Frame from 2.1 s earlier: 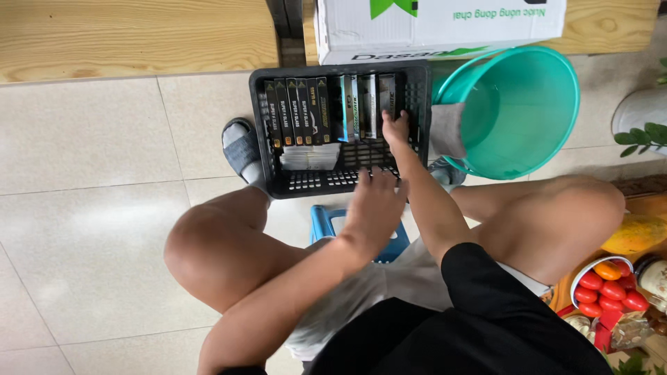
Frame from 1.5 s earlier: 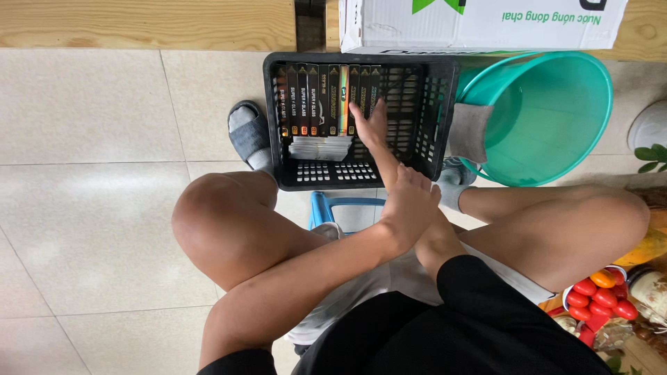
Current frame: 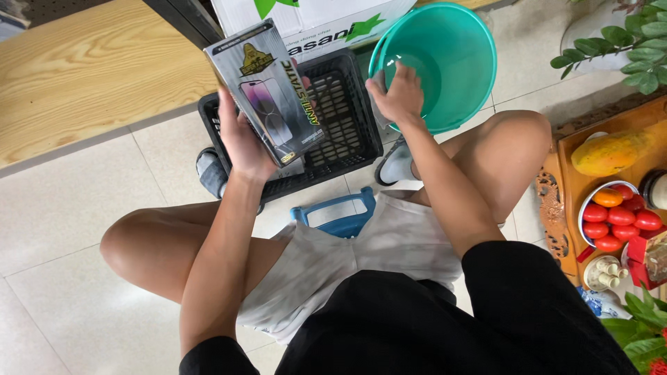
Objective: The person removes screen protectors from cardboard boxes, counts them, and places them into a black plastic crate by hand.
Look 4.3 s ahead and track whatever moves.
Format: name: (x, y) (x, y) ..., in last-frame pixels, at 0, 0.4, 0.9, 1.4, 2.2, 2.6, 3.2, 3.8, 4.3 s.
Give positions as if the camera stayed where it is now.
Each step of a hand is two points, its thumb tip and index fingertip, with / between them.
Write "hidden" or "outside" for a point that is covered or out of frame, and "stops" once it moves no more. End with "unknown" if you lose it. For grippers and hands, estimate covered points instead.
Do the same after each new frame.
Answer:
anti-static screen protector box: (266, 94) (264, 82) (266, 90) (295, 105) (299, 106) (309, 108) (298, 102) (306, 96) (278, 99)
gray cleaning cloth: (379, 96) (381, 97) (372, 51) (361, 109) (313, 91) (323, 95) (314, 81) (328, 92) (353, 75)
left hand: (220, 87)/(284, 60) (209, 76)/(259, 73) (218, 72)/(261, 53) (265, 89)/(289, 112) (295, 105)/(315, 99) (309, 108)/(316, 111) (294, 94)/(313, 97) (312, 103)/(313, 80) (241, 77)/(285, 74)
right hand: (368, 80)/(398, 61) (388, 85)/(387, 97) (396, 18)/(385, 18) (379, 57)/(368, 49) (318, 103)/(313, 98) (335, 92)/(331, 90) (309, 135)/(299, 113) (325, 110)/(334, 54) (416, 53)/(358, 37)

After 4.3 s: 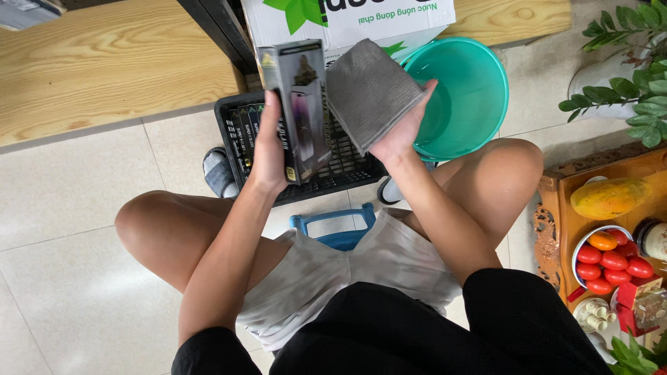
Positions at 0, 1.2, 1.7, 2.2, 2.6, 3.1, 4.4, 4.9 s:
anti-static screen protector box: (298, 109) (325, 112) (353, 134) (294, 81) (328, 108) (329, 111) (343, 144) (273, 89)
gray cleaning cloth: (371, 94) (332, 114) (394, 53) (359, 130) (371, 87) (388, 78) (351, 63) (356, 106)
left hand: (267, 85)/(307, 86) (304, 95)/(334, 80) (319, 111)/(366, 122) (268, 69)/(246, 41) (313, 97)/(290, 60) (306, 92)/(297, 59) (341, 110)/(350, 82) (219, 58)/(231, 17)
right hand: (435, 81)/(380, 59) (328, 150)/(328, 91) (425, 49)/(420, 46) (363, 154)/(355, 134) (358, 115)/(339, 89) (428, 68)/(380, 52) (365, 84)/(354, 37) (387, 93)/(352, 85)

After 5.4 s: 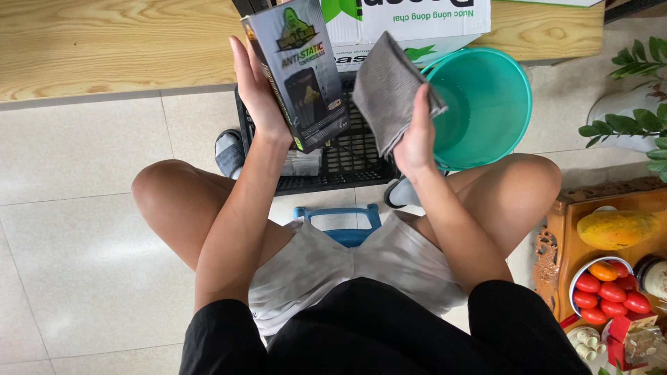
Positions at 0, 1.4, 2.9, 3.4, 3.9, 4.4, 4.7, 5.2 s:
anti-static screen protector box: (299, 76) (345, 113) (286, 62) (350, 90) (364, 114) (319, 71) stops
gray cleaning cloth: (391, 92) (403, 82) (310, 167) (430, 102) (437, 80) (404, 110) (414, 108) (410, 125)
left hand: (234, 43)/(276, 16) (341, 75)/(337, 52) (240, 37)/(225, 47) (361, 98)/(344, 82) (343, 127)/(357, 107) (330, 73)/(303, 53) stops
right hand: (425, 90)/(400, 74) (375, 121)/(381, 73) (325, 169)/(308, 144) (423, 131)/(431, 112) (402, 115)/(398, 69) (430, 82)/(408, 81) (438, 90)/(432, 91) (439, 97)/(429, 110)

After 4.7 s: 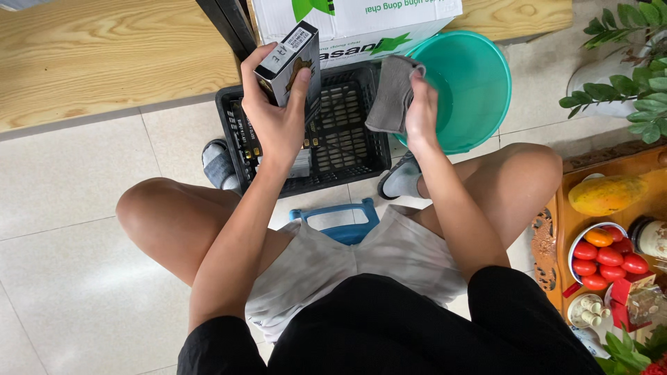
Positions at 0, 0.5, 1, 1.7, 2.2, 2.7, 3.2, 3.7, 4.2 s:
anti-static screen protector box: (291, 68) (294, 70) (298, 69) (303, 67) (306, 71) (320, 90) (334, 79) (317, 89) (315, 89)
gray cleaning cloth: (393, 94) (389, 110) (408, 122) (406, 110) (432, 93) stops
left hand: (303, 69)/(275, 53) (307, 69)/(279, 49) (309, 66)/(282, 48) (316, 68)/(289, 49) (317, 74)/(292, 51) (321, 104)/(340, 71) (380, 134)/(366, 68) (351, 106)/(325, 50) (340, 105)/(325, 61)
right hand: (417, 76)/(412, 78) (419, 82)/(411, 96) (460, 70)/(450, 79) (416, 99)/(424, 119) (467, 71)/(461, 73) (358, 91)/(342, 71) (376, 80)/(369, 75) (361, 91)/(357, 64) (346, 107)/(350, 82)

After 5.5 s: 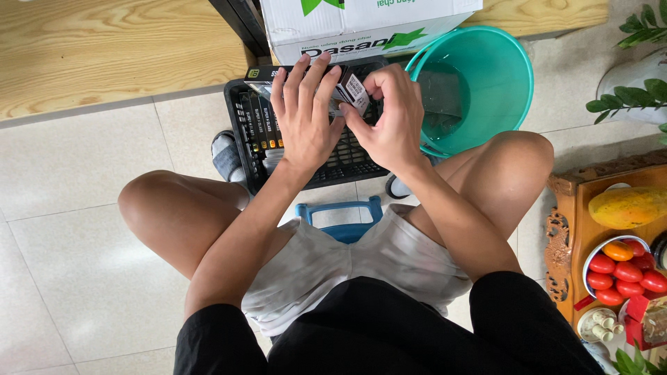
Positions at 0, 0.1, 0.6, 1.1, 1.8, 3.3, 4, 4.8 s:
anti-static screen protector box: (311, 89) (309, 88) (312, 89) (315, 86) (326, 94) (313, 92) (322, 99) (353, 59)
left hand: (334, 96)/(336, 69) (335, 96)/(338, 70) (331, 101)/(327, 61) (351, 97)/(321, 48) (357, 102)/(331, 53) (356, 122)/(300, 46) (344, 108)/(337, 59) (369, 128)/(298, 24)
right hand: (345, 102)/(368, 94) (346, 102)/(369, 97) (336, 109)/(371, 105) (358, 96)/(358, 74) (355, 92)/(372, 95) (344, 130)/(349, 122) (373, 102)/(363, 39) (401, 49)/(384, 27)

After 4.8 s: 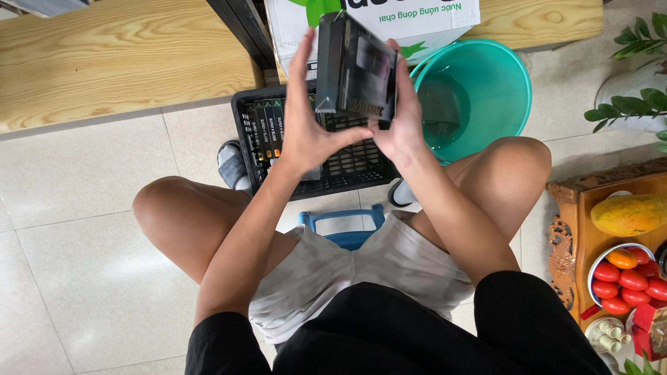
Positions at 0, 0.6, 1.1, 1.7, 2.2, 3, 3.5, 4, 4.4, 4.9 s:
anti-static screen protector box: (356, 71) (259, 76) (225, 89) (255, 96) (236, 94) (207, 86) (313, 136) (366, 144) (361, 137) (369, 140)
stack of white-sleeved screen protectors: hidden (357, 110) (397, 50) (410, 39) (420, 50) (393, 56) (390, 55) (402, 61) (407, 65) (404, 87)
left hand: (372, 136)/(305, 39) (306, 131)/(291, 102) (175, 87)/(240, 48) (207, 90)/(267, 66) (198, 91)/(241, 76) (177, 79)/(219, 69) (313, 138)/(307, 133) (355, 147)/(352, 143) (352, 137)/(333, 127) (320, 80)/(348, 78)
right hand: (402, 62)/(385, 41) (361, 81)/(340, 75) (429, 49)/(412, 41) (451, 40)/(430, 33) (468, 44)/(450, 32) (437, 47)/(427, 43) (436, 46)/(429, 49) (460, 46)/(448, 39) (465, 48)/(455, 42) (441, 53)/(452, 29)

